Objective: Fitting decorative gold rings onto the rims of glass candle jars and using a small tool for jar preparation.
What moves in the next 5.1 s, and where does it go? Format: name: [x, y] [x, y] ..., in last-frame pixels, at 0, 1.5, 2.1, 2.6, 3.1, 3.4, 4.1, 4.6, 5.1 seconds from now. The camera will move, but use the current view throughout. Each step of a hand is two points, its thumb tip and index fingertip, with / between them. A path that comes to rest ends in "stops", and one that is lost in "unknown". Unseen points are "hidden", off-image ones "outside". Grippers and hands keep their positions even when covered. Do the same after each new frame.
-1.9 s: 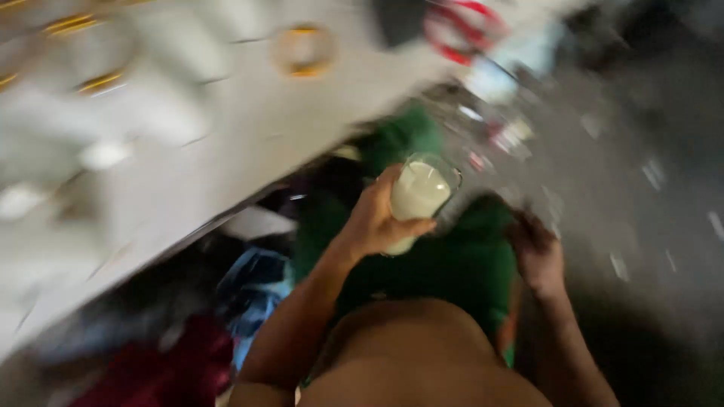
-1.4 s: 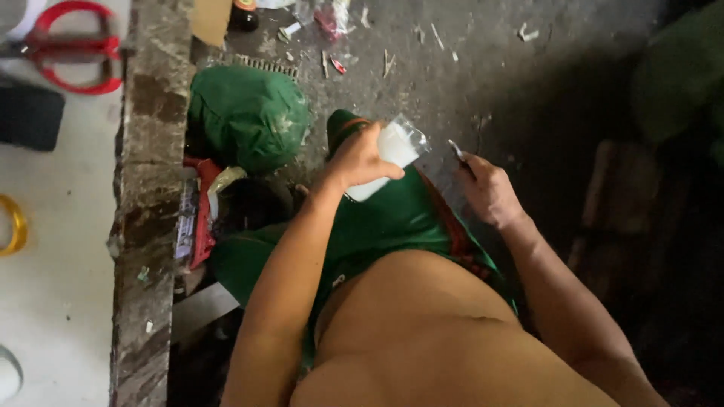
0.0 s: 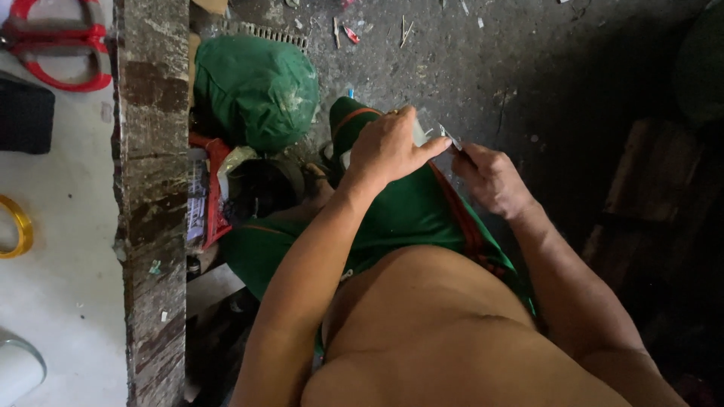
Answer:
right hand: [454, 162]/[461, 169] [460, 157]/[475, 172] [458, 164]/[474, 173] [457, 164]/[473, 174] [460, 161]/[474, 172] [458, 159]/[472, 171] [455, 159]/[475, 173] [454, 162]/[473, 174] [449, 165]/[466, 173]

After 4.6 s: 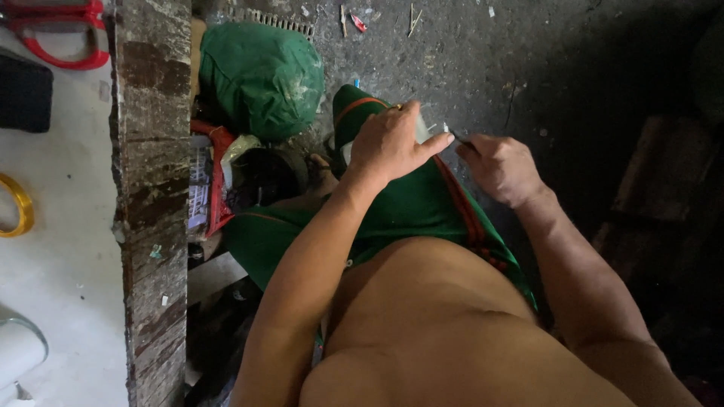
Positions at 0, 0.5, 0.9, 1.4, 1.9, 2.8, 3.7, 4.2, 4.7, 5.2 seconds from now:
glass jar with white candle: [420, 131] [416, 129] [416, 128] [418, 128] [418, 129] [419, 130] [413, 131] [408, 140] stops
left hand: [452, 140]/[414, 120] [450, 140]/[413, 112] [451, 139]/[414, 111] [450, 137]/[415, 112] [453, 141]/[412, 120] [452, 139]/[408, 90] [449, 149]/[410, 110] [445, 159]/[409, 114] [447, 148]/[408, 116] [448, 144]/[408, 120]
right hand: [458, 152]/[477, 165] [453, 155]/[470, 164] [456, 151]/[472, 163] [456, 152]/[470, 161] [452, 155]/[469, 163] [456, 154]/[469, 161] [458, 148]/[471, 161] [456, 151]/[468, 158] [452, 162]/[462, 162] [461, 155]/[475, 162]

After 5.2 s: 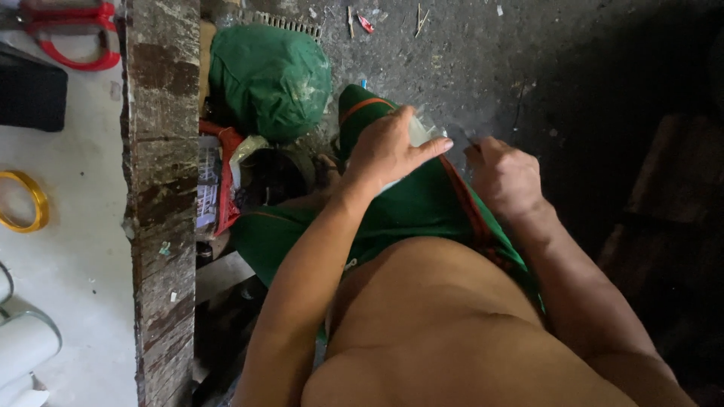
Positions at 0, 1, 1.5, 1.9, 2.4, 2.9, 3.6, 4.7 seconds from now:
glass jar with white candle: [415, 136] [417, 138] [418, 139] [418, 136] [419, 136] [397, 143] [404, 138] [406, 140]
small dark-handled pliers: [472, 145] [476, 140] [463, 150] [477, 140] [464, 147] [499, 133] [446, 149] [448, 148]
left hand: [453, 143]/[414, 119] [455, 149]/[416, 123] [454, 151]/[417, 126] [455, 149]/[415, 128] [453, 150]/[416, 126] [420, 169]/[394, 115] [441, 154]/[404, 118] [443, 159]/[408, 125]
right hand: [467, 155]/[481, 162] [467, 152]/[480, 165] [465, 157]/[476, 166] [470, 153]/[486, 159] [466, 155]/[479, 163] [486, 149]/[495, 157] [447, 162]/[449, 152] [450, 164]/[457, 159]

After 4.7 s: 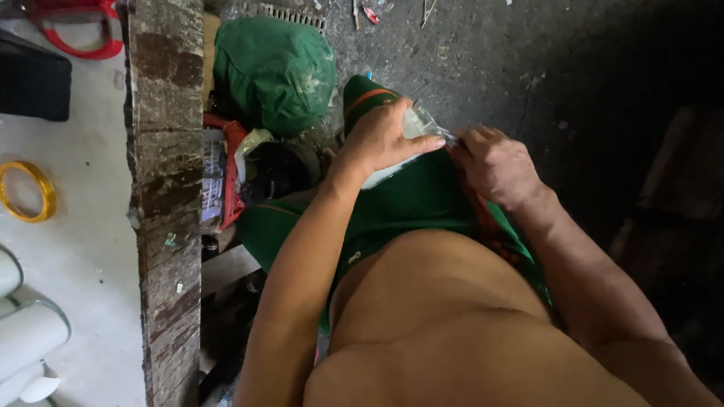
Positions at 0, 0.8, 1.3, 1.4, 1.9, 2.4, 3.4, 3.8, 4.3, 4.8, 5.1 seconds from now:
glass jar with white candle: [409, 129] [412, 133] [412, 135] [413, 134] [419, 139] [422, 142] [404, 153] [416, 140] [424, 132] stops
small dark-handled pliers: [452, 138] [462, 134] [456, 143] [459, 144] [456, 143] [457, 144] [497, 125] [488, 130] [464, 138] [470, 143] [476, 140]
left hand: [447, 148]/[411, 114] [446, 146]/[410, 112] [443, 142]/[409, 113] [445, 140]/[411, 113] [447, 147]/[412, 113] [450, 150]/[413, 114] [417, 175]/[393, 125] [429, 158]/[406, 110] [451, 136]/[415, 120] [455, 140]/[415, 126] [460, 147]/[415, 122]
right hand: [455, 154]/[462, 149] [457, 152]/[470, 154] [456, 154]/[470, 157] [459, 154]/[472, 160] [459, 155]/[474, 157] [458, 160]/[476, 164] [491, 142]/[495, 148] [481, 144]/[492, 156] [460, 151]/[472, 158] [471, 155]/[487, 162] [472, 151]/[486, 162]

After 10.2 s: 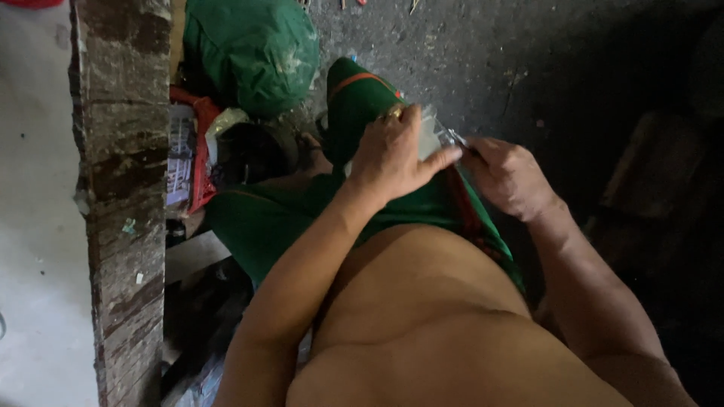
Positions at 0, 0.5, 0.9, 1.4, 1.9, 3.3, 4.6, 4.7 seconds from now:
small dark-handled pliers: [464, 144] [462, 148] [464, 146] [470, 151] [489, 127] [472, 150] stops
left hand: [455, 154]/[416, 115] [454, 150]/[416, 117] [456, 154]/[417, 122] [454, 154]/[417, 121] [446, 161]/[417, 94] [459, 143]/[419, 118] stops
right hand: [460, 156]/[478, 165] [466, 161]/[480, 169] [461, 160]/[480, 169] [462, 164]/[480, 174] [481, 140]/[489, 147] [459, 157]/[482, 169] stops

